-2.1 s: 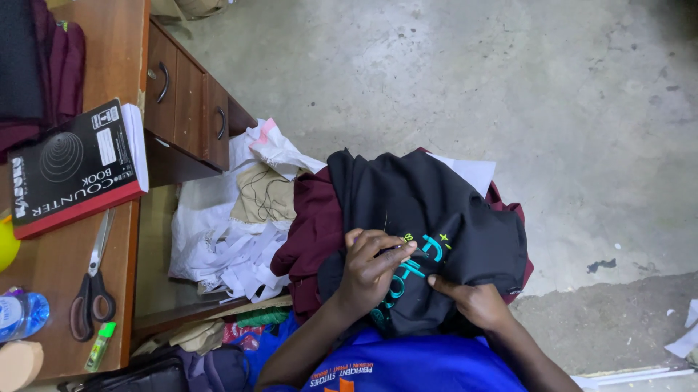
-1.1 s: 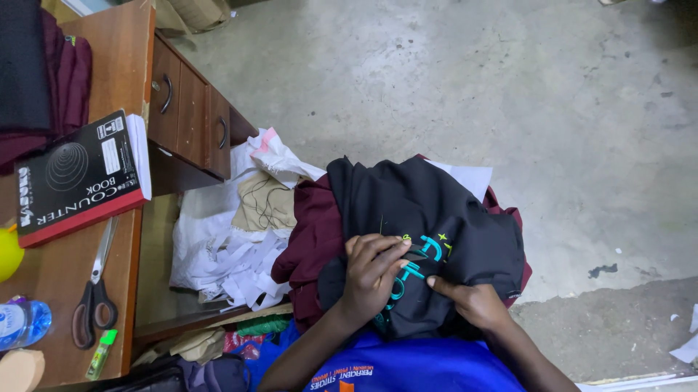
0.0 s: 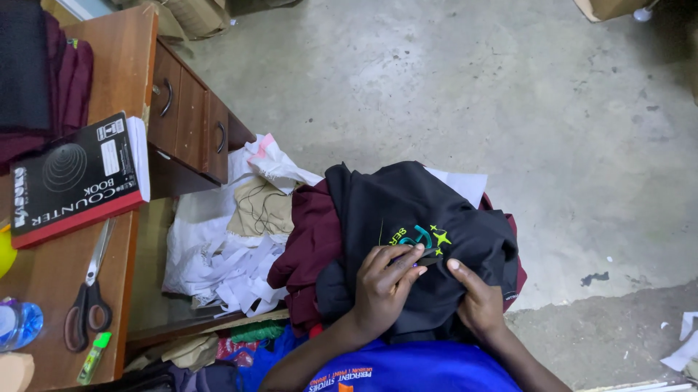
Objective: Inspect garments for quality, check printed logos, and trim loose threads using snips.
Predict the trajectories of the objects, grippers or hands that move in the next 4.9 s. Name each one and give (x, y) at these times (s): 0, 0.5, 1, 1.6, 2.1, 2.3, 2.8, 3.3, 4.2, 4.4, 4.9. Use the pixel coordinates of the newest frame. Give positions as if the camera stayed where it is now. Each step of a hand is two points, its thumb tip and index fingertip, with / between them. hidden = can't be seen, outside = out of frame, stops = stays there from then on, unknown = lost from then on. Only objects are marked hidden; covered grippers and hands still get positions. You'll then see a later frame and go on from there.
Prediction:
purple thread snips: (419, 262) (416, 267) (414, 263) (410, 261) (407, 258) (409, 259) (406, 264) (405, 257) (399, 260) stops
left hand: (421, 270)/(421, 247) (422, 274)/(422, 249) (417, 266)/(419, 252) (412, 262)/(413, 250) (416, 264)/(413, 238) (418, 264)/(414, 242) (421, 266)/(416, 245) (421, 263)/(414, 242) (410, 262)/(404, 243) stops
right hand: (455, 278)/(450, 262) (451, 289)/(447, 269) (451, 271)/(440, 262) (451, 274)/(440, 264) (448, 283)/(439, 270) (446, 284)/(438, 271) (438, 281)/(434, 272) (431, 282)/(430, 274) (444, 288)/(435, 277) (443, 286)/(429, 278) (453, 280)/(446, 285)

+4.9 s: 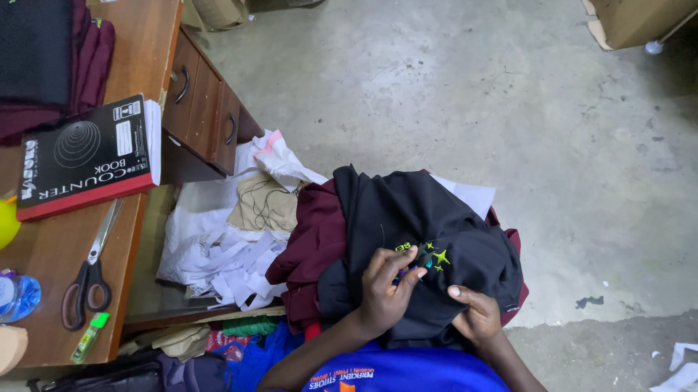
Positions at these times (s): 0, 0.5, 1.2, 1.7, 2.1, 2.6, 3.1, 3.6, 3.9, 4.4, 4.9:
black garment with embroidered logo: (421, 252) (419, 254) (425, 260) (424, 258) (432, 255) (448, 266) (436, 253) (435, 252) (434, 254) stops
purple thread snips: (409, 268) (408, 263) (412, 345) (388, 277) (401, 293) (383, 326) (406, 291) stops
left hand: (423, 271)/(415, 249) (419, 264)/(416, 246) (423, 347)/(448, 346) (402, 278)/(402, 258) (415, 305)/(411, 264) (399, 339)/(406, 302) (415, 299)/(416, 274) (417, 297)/(418, 272) (415, 290)/(419, 274) (412, 288)/(415, 268) (413, 288)/(419, 271)
right hand: (456, 291)/(449, 295) (451, 289)/(433, 280) (448, 306)/(445, 306) (452, 310)/(451, 308) (456, 290)/(444, 276) (478, 335)/(475, 332) (445, 287)/(437, 267) (441, 292)/(434, 275) (445, 286)/(435, 278) (448, 289)/(437, 281) (442, 295)/(435, 284)

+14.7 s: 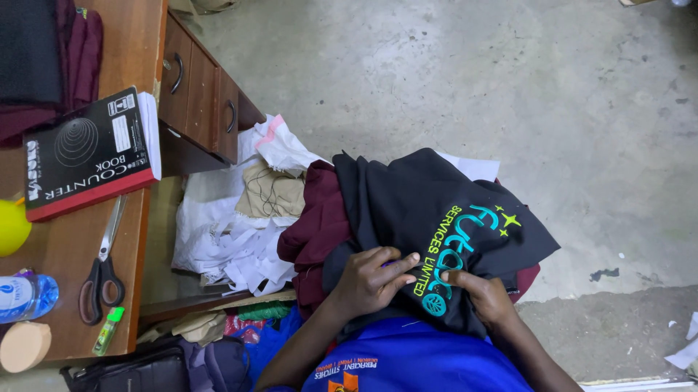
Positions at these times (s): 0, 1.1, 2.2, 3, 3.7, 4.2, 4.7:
right hand: (452, 283)/(443, 280) (455, 276)/(445, 270) (454, 269)/(443, 270) (457, 270)/(451, 263) (455, 272)/(448, 268) (458, 269)/(451, 267) (453, 269)/(451, 263)

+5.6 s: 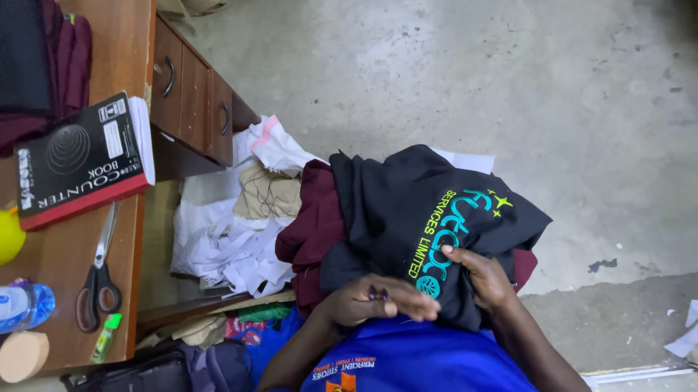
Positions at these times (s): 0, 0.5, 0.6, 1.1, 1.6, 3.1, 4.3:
purple thread snips: (380, 294) (384, 277) (389, 277) (391, 280) (351, 256) (390, 286) (399, 284)
left hand: (399, 302)/(424, 287) (403, 281)/(393, 241) (403, 281)/(396, 243) (402, 272)/(402, 265) (372, 252)/(372, 250) (405, 293)/(410, 262) (414, 290)/(418, 269)
right hand: (455, 253)/(442, 251) (464, 245)/(443, 239) (467, 241)/(445, 236) (457, 251)/(441, 246) (460, 237)/(440, 241) (454, 249)/(438, 242) (454, 251)/(442, 242)

